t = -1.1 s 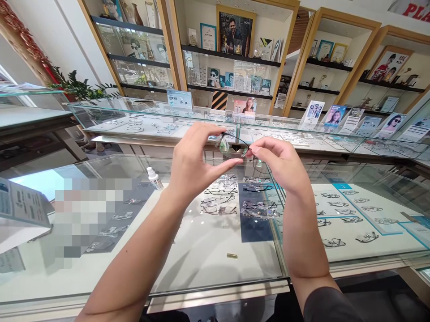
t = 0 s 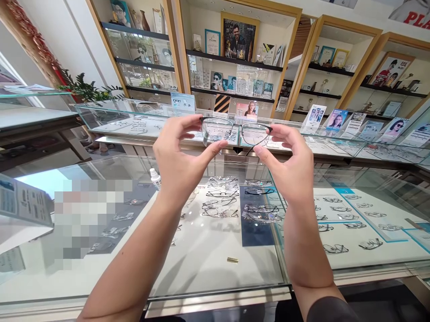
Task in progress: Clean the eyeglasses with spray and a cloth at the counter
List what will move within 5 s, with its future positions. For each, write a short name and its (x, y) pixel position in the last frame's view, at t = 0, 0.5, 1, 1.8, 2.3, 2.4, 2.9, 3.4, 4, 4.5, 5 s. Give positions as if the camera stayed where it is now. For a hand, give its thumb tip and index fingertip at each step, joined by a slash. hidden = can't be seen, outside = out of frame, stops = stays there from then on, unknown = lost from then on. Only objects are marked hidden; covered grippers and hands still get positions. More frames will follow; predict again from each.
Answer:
left hand: (226, 144)/(206, 111) (228, 144)/(208, 116) (229, 145)/(209, 118) (233, 148)/(209, 123) (233, 147)/(212, 121) (233, 148)/(212, 121) (228, 146)/(212, 122) (228, 145)/(210, 124) (229, 146)/(209, 127) (232, 148)/(209, 125) (227, 145)/(202, 114)
right hand: (259, 147)/(267, 128) (260, 149)/(264, 128) (260, 148)/(261, 130) (258, 149)/(258, 133) (259, 149)/(261, 132) (259, 150)/(262, 132) (259, 146)/(264, 123) (260, 145)/(263, 122) (261, 145)/(262, 125) (261, 147)/(262, 126) (262, 146)/(264, 122)

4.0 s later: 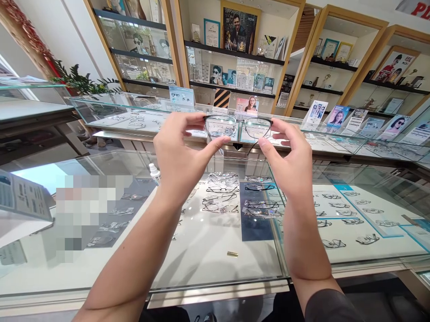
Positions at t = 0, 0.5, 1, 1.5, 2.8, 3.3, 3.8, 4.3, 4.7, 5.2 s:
black thin-framed eyeglasses: (238, 126) (237, 128) (236, 122) (235, 123) (234, 126) (237, 128) (237, 133) (236, 144) (243, 149) (248, 148)
left hand: (231, 140)/(210, 120) (234, 143)/(211, 118) (228, 139)/(202, 106) (229, 137)/(205, 108) (228, 140)/(199, 105) (228, 146)/(205, 109) (230, 147)/(214, 113) (239, 160)/(233, 127) (239, 160)/(232, 124) (240, 152)/(227, 121)
right hand: (264, 140)/(265, 119) (263, 142)/(265, 121) (264, 140)/(267, 115) (262, 143)/(265, 115) (273, 128)/(269, 124) (273, 130)/(265, 121) (268, 133)/(260, 123) (248, 150)/(247, 156) (246, 150)/(246, 158) (249, 147)/(249, 152)

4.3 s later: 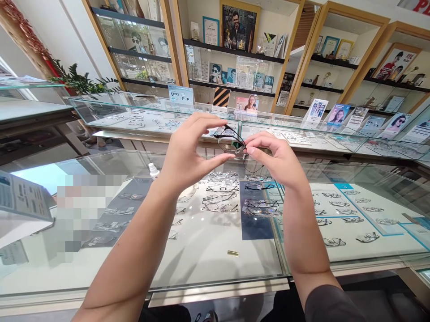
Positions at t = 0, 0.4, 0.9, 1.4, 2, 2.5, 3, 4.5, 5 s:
black thin-framed eyeglasses: (235, 143) (242, 148) (247, 147) (252, 152) (266, 184) (267, 185) hidden hidden hidden
left hand: (238, 159)/(232, 126) (238, 160)/(230, 123) (239, 152)/(226, 120) (262, 163)/(255, 166) (263, 184)/(260, 186) (260, 190)/(259, 191) (259, 185)/(258, 183) (226, 185)/(224, 187) (227, 186)/(225, 187)
right hand: (247, 149)/(246, 155) (245, 149)/(245, 157) (248, 146)/(248, 151) (257, 162)/(251, 162) (298, 169)/(294, 175) unknown

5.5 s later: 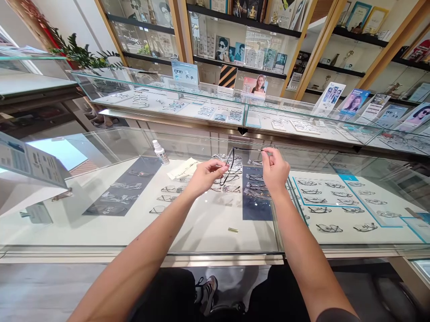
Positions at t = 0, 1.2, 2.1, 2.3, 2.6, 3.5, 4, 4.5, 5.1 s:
dark-framed eyeglasses with blue-sheen lenses: (230, 166) (230, 163) (225, 160) (231, 163) (231, 165) (236, 178) (229, 171) (232, 168) (246, 161)
left hand: (230, 168)/(226, 170) (224, 160)/(221, 164) (221, 158)/(218, 161) (228, 164)/(225, 167) (230, 165)/(227, 169) (233, 174)/(231, 177) (231, 168)/(228, 171) (232, 170)/(233, 173) (170, 151)/(149, 142)
right hand: (264, 153)/(263, 153) (248, 164)/(251, 152) (250, 162)/(255, 150) (246, 163)/(253, 148) (253, 157)/(253, 152) (256, 157)/(249, 155) (231, 171)/(232, 162) (226, 175)/(226, 175) (242, 165)/(237, 162)

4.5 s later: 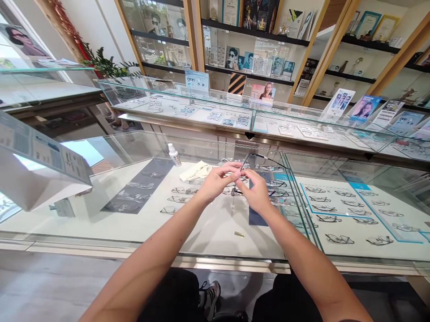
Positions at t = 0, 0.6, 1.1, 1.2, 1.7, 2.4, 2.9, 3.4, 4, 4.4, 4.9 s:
dark-framed eyeglasses with blue-sheen lenses: (242, 172) (255, 165) (261, 161) (259, 162) (248, 170) (255, 164) (260, 161) stops
small white spray bottle: (174, 155) (173, 155) (207, 152) (219, 151) (231, 166) (233, 165) (239, 169) (200, 161) (170, 156) stops
left hand: (241, 174)/(242, 176) (183, 154)/(165, 145) unknown
right hand: (236, 179)/(235, 178) (251, 169)/(247, 166) (260, 162)/(252, 165) (257, 163)/(250, 167) (246, 169)/(238, 177) (254, 164)/(245, 170) (261, 160)/(251, 166) stops

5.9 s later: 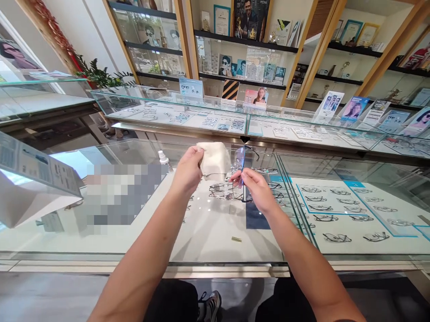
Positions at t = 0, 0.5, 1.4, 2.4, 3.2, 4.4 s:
dark-framed eyeglasses with blue-sheen lenses: (241, 172) (242, 173) (238, 175) (238, 177) (238, 176) (251, 165)
cream cleaning cloth: (214, 158) (232, 162) (240, 168) (236, 171) (236, 170) (241, 190)
left hand: (203, 150)/(202, 153) (228, 159)/(226, 162) (239, 168)/(236, 170) (234, 168)/(233, 165) (232, 162)/(232, 166) (241, 170)/(238, 184)
right hand: (241, 172)/(233, 181) (238, 173)/(230, 181) (236, 177)/(229, 187) (239, 177)/(234, 187) (238, 176)/(234, 187) (254, 165)/(245, 170)

